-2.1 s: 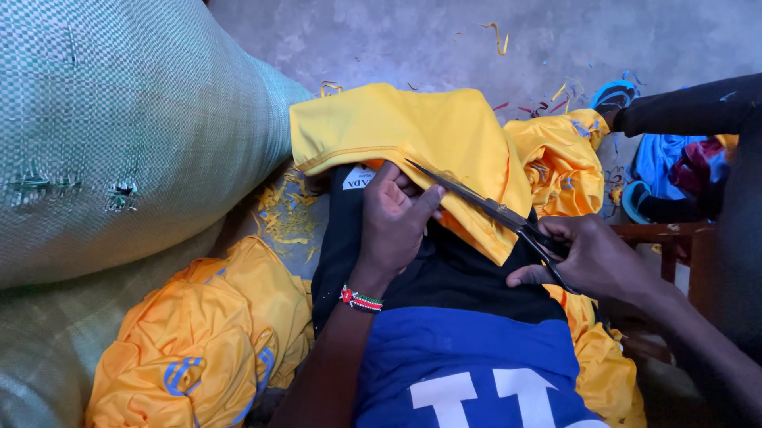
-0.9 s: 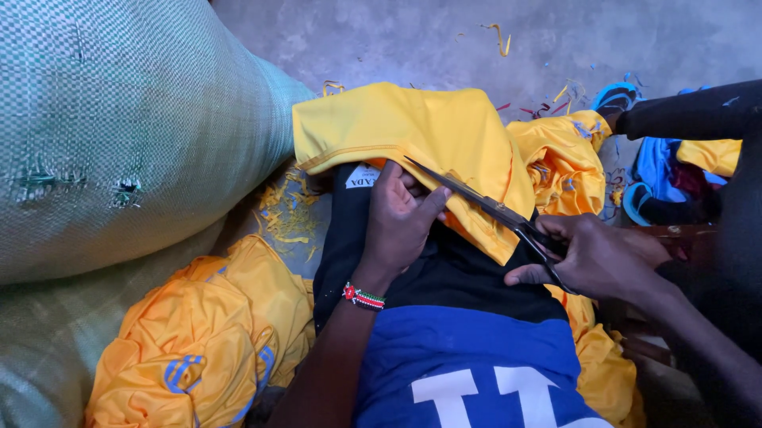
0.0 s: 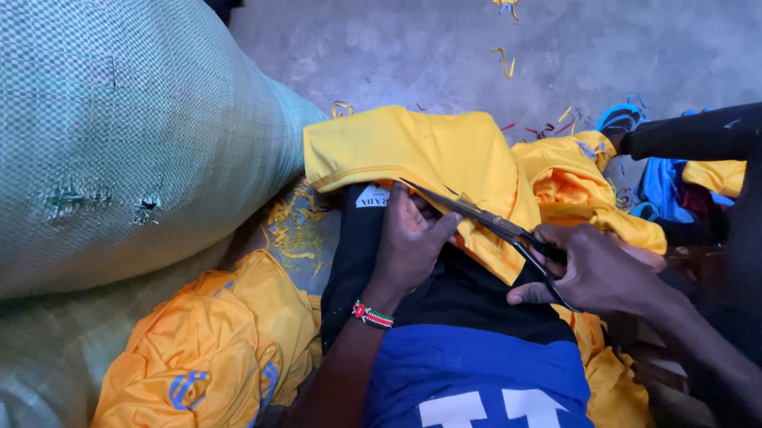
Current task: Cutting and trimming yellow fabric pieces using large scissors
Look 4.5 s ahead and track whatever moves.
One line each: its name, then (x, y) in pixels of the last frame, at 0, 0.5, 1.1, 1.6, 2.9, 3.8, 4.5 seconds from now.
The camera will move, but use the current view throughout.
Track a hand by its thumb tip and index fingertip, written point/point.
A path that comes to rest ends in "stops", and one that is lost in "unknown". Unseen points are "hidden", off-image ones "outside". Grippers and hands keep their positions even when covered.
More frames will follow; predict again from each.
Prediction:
yellow hemmed garment: (443, 166) (433, 172) (424, 174) (419, 174) (422, 185) stops
left hand: (459, 214)/(433, 183) (462, 222)/(435, 182) (453, 215)/(432, 177) (449, 222)/(422, 178) (450, 229)/(428, 199) (461, 245)/(423, 186) (449, 234)/(420, 186)
right hand: (507, 301)/(557, 268) (518, 316)/(563, 274) (519, 295)/(563, 275) (511, 308)/(563, 268) (516, 319)/(565, 280) (506, 306)/(557, 275) (510, 321)/(558, 272)

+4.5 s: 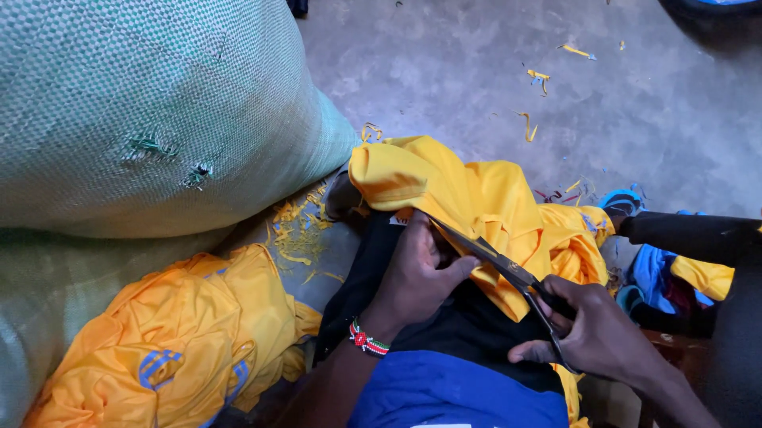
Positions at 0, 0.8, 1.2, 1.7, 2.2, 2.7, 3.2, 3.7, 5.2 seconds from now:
large black-handled scissors: (514, 271) (513, 275) (510, 275) (511, 277) (512, 276) (506, 266) (510, 276) (504, 272) (496, 252)
left hand: (478, 258)/(460, 208) (479, 257)/(458, 210) (480, 258)/(459, 205) (470, 249)/(457, 209) (478, 260)/(458, 203) (481, 263)/(454, 201) (469, 246)/(456, 207) (475, 256)/(453, 201) (477, 270)/(458, 219)
right hand: (511, 358)/(565, 319) (508, 360)/(566, 326) (509, 346)/(561, 327) (504, 359)/(555, 328) (507, 348)/(561, 326) (503, 337)/(555, 317) (505, 358)/(562, 331) (500, 351)/(558, 321) (493, 322)/(540, 304)

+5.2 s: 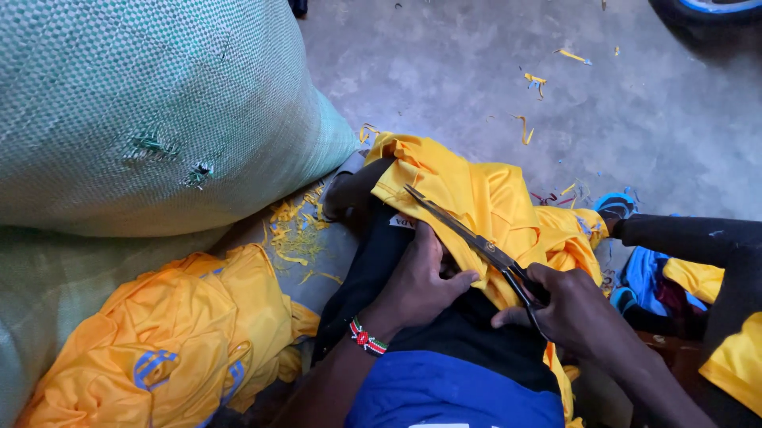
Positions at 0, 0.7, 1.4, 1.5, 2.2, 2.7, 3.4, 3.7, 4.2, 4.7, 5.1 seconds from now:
large black-handled scissors: (494, 254) (493, 204) (618, 247) (576, 265) (536, 276) (526, 286) (502, 284) (497, 283) (516, 278) (426, 219) (459, 198)
yellow hemmed garment: (464, 207) (457, 197) (487, 229) (483, 233) (479, 235) (480, 234) (476, 232) (474, 232) (476, 229) (473, 217) (480, 207)
left hand: (476, 272)/(458, 221) (479, 263)/(468, 232) (377, 222)/(399, 219) (373, 244)/(394, 244) (423, 262)/(420, 270) (419, 271)/(418, 273) (418, 280)/(416, 287) (417, 280)/(415, 287) (417, 277)/(416, 287) (373, 236)/(369, 234) (434, 250)/(435, 226)
right hand: (491, 323)/(538, 306) (479, 260)/(491, 249) (605, 326)/(609, 316) (582, 335)/(595, 327) (572, 334)/(584, 320) (564, 336)/(590, 322) (536, 329)/(570, 315) (520, 330)/(563, 318) (534, 328)/(578, 324) (438, 284)/(461, 263) (461, 260)/(473, 251)

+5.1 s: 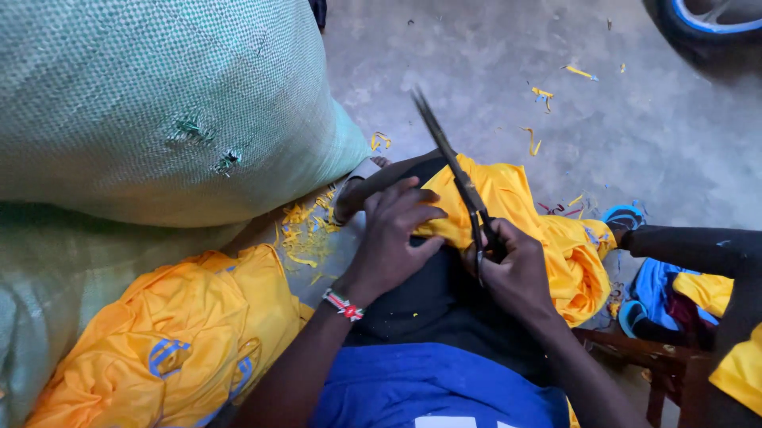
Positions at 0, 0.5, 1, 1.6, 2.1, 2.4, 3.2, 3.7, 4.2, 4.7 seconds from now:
large black-handled scissors: (468, 193) (628, 131) outside (659, 186) (555, 240) (559, 244) (570, 283) (580, 321) (559, 301) (560, 302)
yellow hemmed garment: (488, 200) (532, 226) (593, 180) (623, 152) (486, 205) (487, 216) (509, 213) (505, 203) (496, 200) (499, 198)
left hand: (443, 239)/(444, 216) (501, 160)/(523, 144) (475, 138)/(484, 137) outside (351, 161)/(344, 149) (495, 272)/(497, 260) (549, 290)/(528, 258) (543, 283)/(528, 243) (534, 280)/(519, 242) (535, 279)/(521, 243)
right hand: (469, 252)/(481, 243) (566, 209)/(595, 196) (733, 157)/(753, 160) unknown

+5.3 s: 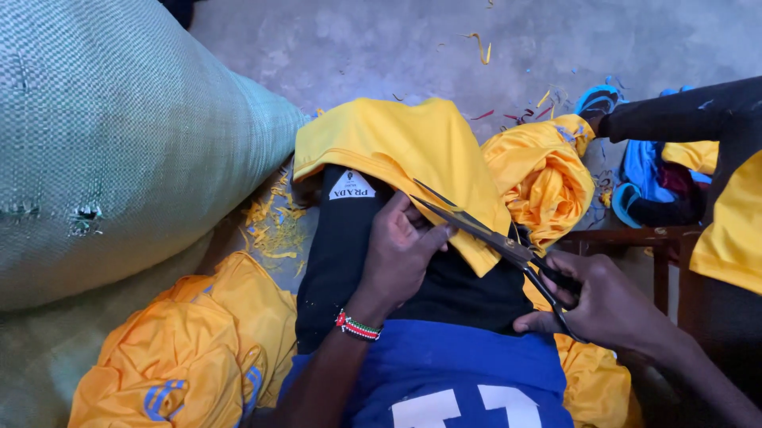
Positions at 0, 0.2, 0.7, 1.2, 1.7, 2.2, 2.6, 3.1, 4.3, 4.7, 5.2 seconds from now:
large black-handled scissors: (510, 248) (496, 239) (502, 244) (498, 241) (489, 231) (498, 233) (490, 229) (493, 227) (451, 127) (461, 131) (494, 199)
yellow hemmed garment: (417, 160) (411, 160) (409, 160) (410, 160) (414, 158) (412, 158) (412, 161) (407, 160) (388, 155) (396, 155) (403, 172)
left hand: (455, 225)/(441, 196) (454, 228)/(433, 189) (456, 230)/(429, 181) (455, 230)/(428, 181) (458, 231)/(425, 173) (431, 199)/(426, 174) (440, 212)/(416, 179) (440, 215)/(416, 174) (443, 238)/(450, 218) (434, 195)/(422, 188) (436, 220)/(427, 206)
right hand: (514, 329)/(571, 293) (506, 323)/(557, 288) (511, 327)/(551, 293) (504, 316)/(565, 284) (494, 310)/(548, 276) (501, 297)/(556, 274) (493, 310)/(549, 273) (500, 299)/(551, 267) (442, 217)/(462, 197) (452, 210)/(464, 197) (509, 280)/(516, 271)

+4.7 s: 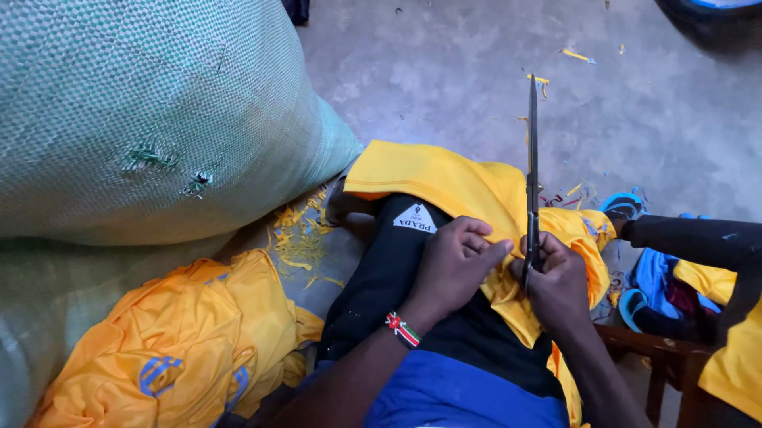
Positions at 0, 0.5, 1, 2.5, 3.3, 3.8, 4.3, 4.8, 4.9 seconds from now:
large black-handled scissors: (532, 196) (555, 262) (546, 296) (534, 296) (533, 296) (530, 294) (528, 285) stops
yellow hemmed garment: (470, 200) (478, 216) (489, 227) (487, 221) (487, 219) (489, 217) (486, 212) stops
left hand: (503, 244)/(489, 235) (502, 266)/(493, 252) (503, 271)/(485, 228) (503, 271)/(487, 226) (503, 272)/(486, 226) (505, 272)/(490, 226) (509, 274)/(486, 222) (485, 247)/(486, 237) (484, 245)/(483, 229)
right hand: (505, 262)/(520, 254) (552, 340)/(564, 332) (553, 364)/(585, 364) (531, 374)/(585, 355) (532, 379)/(585, 356) (524, 377)/(584, 354) (525, 365)/(583, 341) (530, 362)/(583, 348) (529, 368)/(578, 349)

